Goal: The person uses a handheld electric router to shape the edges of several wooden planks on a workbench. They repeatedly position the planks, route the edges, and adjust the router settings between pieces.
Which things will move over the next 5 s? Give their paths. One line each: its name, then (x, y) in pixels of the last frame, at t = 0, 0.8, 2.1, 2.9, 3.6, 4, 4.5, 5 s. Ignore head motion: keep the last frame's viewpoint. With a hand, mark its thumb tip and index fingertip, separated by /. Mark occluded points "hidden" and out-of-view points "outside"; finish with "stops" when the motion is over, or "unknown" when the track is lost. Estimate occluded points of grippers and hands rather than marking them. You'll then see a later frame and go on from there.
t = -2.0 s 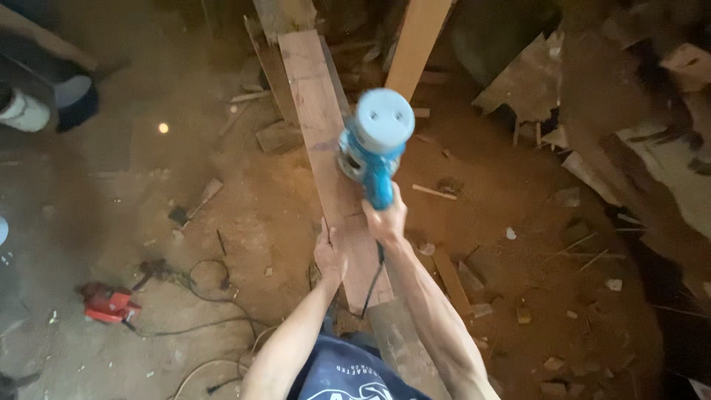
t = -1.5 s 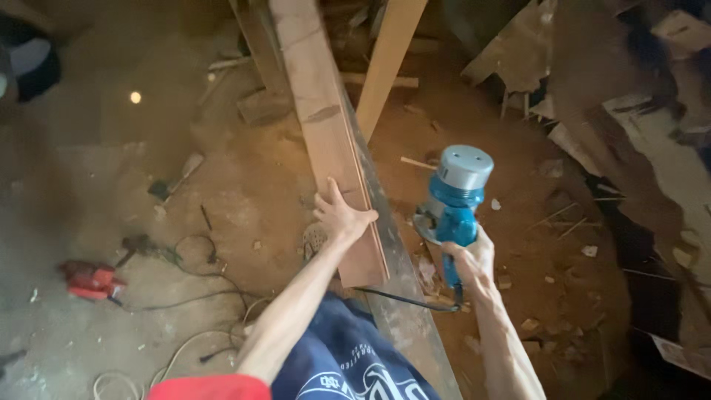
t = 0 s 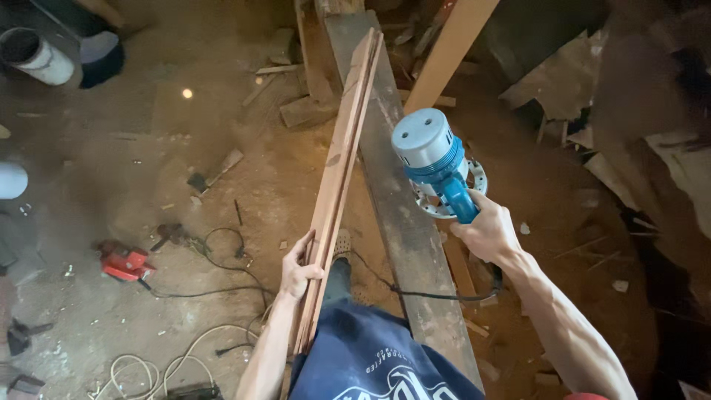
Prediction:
blue and silver electric router: (435, 167) (516, 234) (401, 187) (409, 122) (463, 209) (401, 180) (394, 196) (394, 193)
narrow reddish grooved plank: (339, 183) (380, 157) (354, 137) (358, 142) (333, 157) (291, 202) (280, 212) (308, 217)
left hand: (317, 273)/(312, 232) (404, 221)/(374, 186) (343, 204)/(336, 194) (352, 216)/(339, 199) (335, 223)/(321, 183) (295, 268)/(283, 228) (293, 276)/(277, 236) (308, 262)/(299, 229)
right hand: (454, 226)/(459, 194) (504, 299)/(512, 278) (398, 250)/(399, 231) (393, 177)/(411, 162) (468, 268)/(479, 240) (425, 236)/(415, 205) (396, 256)/(398, 228) (388, 246)/(387, 223)

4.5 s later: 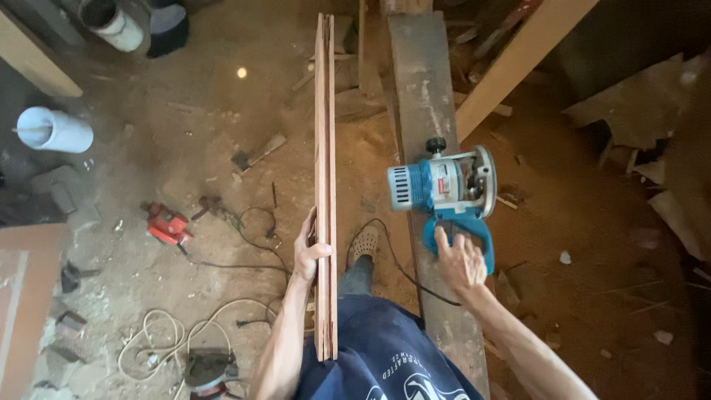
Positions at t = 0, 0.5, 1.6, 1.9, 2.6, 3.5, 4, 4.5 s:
blue and silver electric router: (444, 189) (442, 186) (439, 171) (434, 174) stops
narrow reddish grooved plank: (325, 183) (346, 190) (361, 225) (362, 229) (311, 202) (313, 264) (298, 293) (231, 289)
left hand: (326, 248)/(317, 207) (342, 239)/(338, 206) (365, 240)/(358, 226) (363, 239)/(367, 235) (325, 254)/(311, 230) (307, 302)/(306, 300) (281, 339)/(282, 331) (171, 334)/(193, 315)
right hand: (431, 253)/(439, 226) (423, 242)/(427, 219) (416, 236)/(432, 213) (412, 253)/(427, 236) (378, 354)/(373, 300) (369, 353)/(345, 326) (341, 383)/(310, 359) (191, 369)/(165, 349)

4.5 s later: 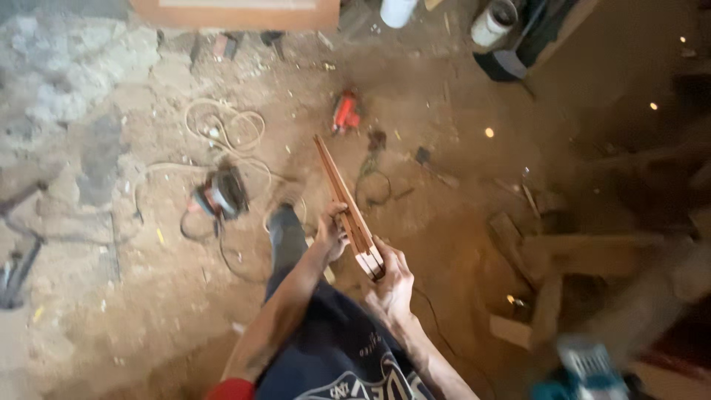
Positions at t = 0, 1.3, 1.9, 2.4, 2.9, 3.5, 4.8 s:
blue and silver electric router: (589, 372) (589, 372) (589, 372) outside (582, 381) (469, 275) (459, 274)
narrow reddish grooved plank: (344, 202) (330, 135) stops
left hand: (344, 204)/(357, 210) (339, 150)/(342, 160) (409, 270)/(404, 269) (453, 314)/(449, 312) (454, 291)/(449, 296) (465, 255)/(475, 258) (426, 259)/(435, 256)
right hand: (366, 267)/(379, 238) (383, 230)/(393, 229) (485, 399)/outside (492, 394)/(514, 399) outside/(558, 393) (495, 350)/(507, 313) (505, 297)/(480, 292)

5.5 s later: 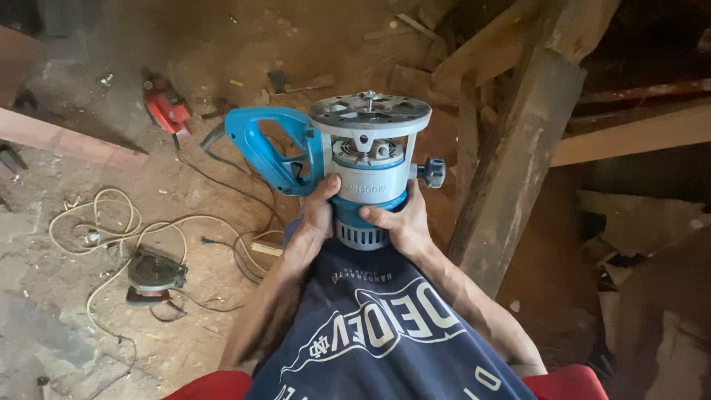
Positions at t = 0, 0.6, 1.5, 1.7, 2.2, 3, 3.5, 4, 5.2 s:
blue and silver electric router: (361, 172) (366, 189) (355, 187) (356, 187) (363, 186) (365, 182) (368, 183) (367, 186) (377, 180)
left hand: (334, 180)/(353, 162) (333, 195)/(348, 182) (328, 189)/(347, 183) (325, 188)/(348, 184) (334, 187)/(358, 184) (338, 187)/(360, 180) (341, 188)/(363, 184) (339, 188)/(360, 181) (354, 200)/(364, 182)
right hand: (363, 213)/(387, 172) (417, 217)/(412, 207) (410, 205)/(416, 185) (409, 197)/(416, 176) (385, 221)/(386, 194) (380, 216)/(370, 189) (375, 211)/(386, 186) (426, 214)/(435, 187) (437, 206)/(434, 174)

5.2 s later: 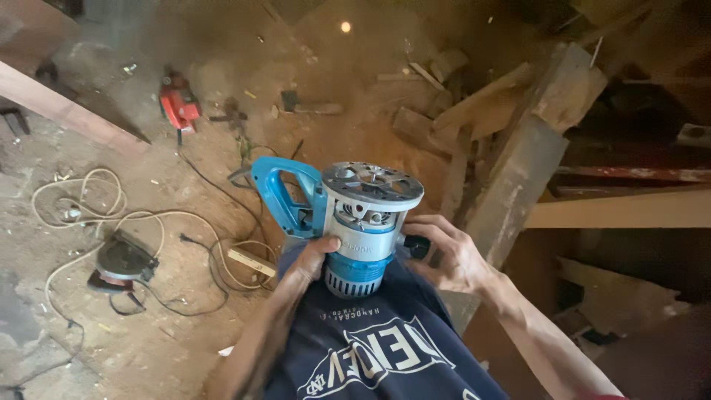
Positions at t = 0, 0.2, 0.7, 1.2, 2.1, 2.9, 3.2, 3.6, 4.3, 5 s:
blue and silver electric router: (360, 229) (344, 210) (307, 171) (324, 145) (335, 101) outside outside outside outside outside
left hand: (336, 244)/(351, 226) (321, 224)/(339, 209) (288, 187)/(302, 165) (304, 156)/(305, 132) (317, 129)/(323, 113) outside outside outside outside outside
right hand: (412, 264)/(412, 233) (397, 224)/(396, 214) (356, 177)/(361, 171) (366, 165)/(368, 158) (380, 107)/(376, 100) outside outside outside outside outside

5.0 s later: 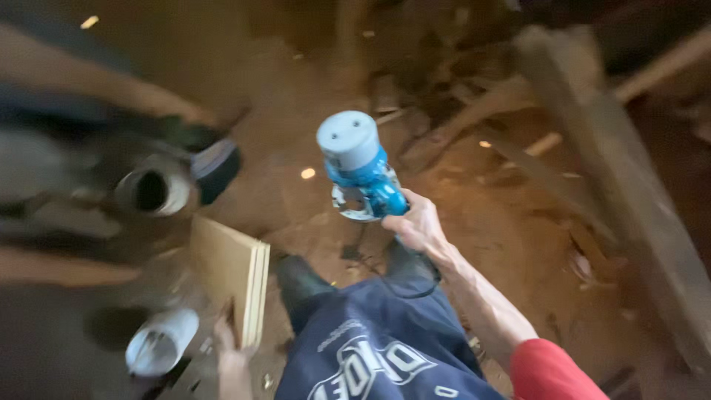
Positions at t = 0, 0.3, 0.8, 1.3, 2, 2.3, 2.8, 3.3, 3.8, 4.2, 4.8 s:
blue and silver electric router: (361, 169) (487, 163) outside outside outside outside outside outside outside outside (653, 61)
wide pale yellow plank: (231, 276) (290, 218) (533, 152) (592, 170) (612, 198) (594, 207) (600, 207) (574, 193) (550, 162) (550, 192) (540, 212)
left hand: (221, 306)/(240, 301) (295, 261)/(305, 260) (564, 266)/(519, 241) (620, 284)/(572, 268) (623, 339)/(629, 297) (586, 320)/(599, 290) (593, 270)/(545, 274) (611, 283)/(575, 301) (600, 226)/(547, 237) (608, 199)/(545, 209) (591, 223)/(537, 227)
right hand: (386, 221)/(386, 194) (491, 233)/(499, 206) outside outside outside outside outside outside outside outside (648, 115)/(653, 110)

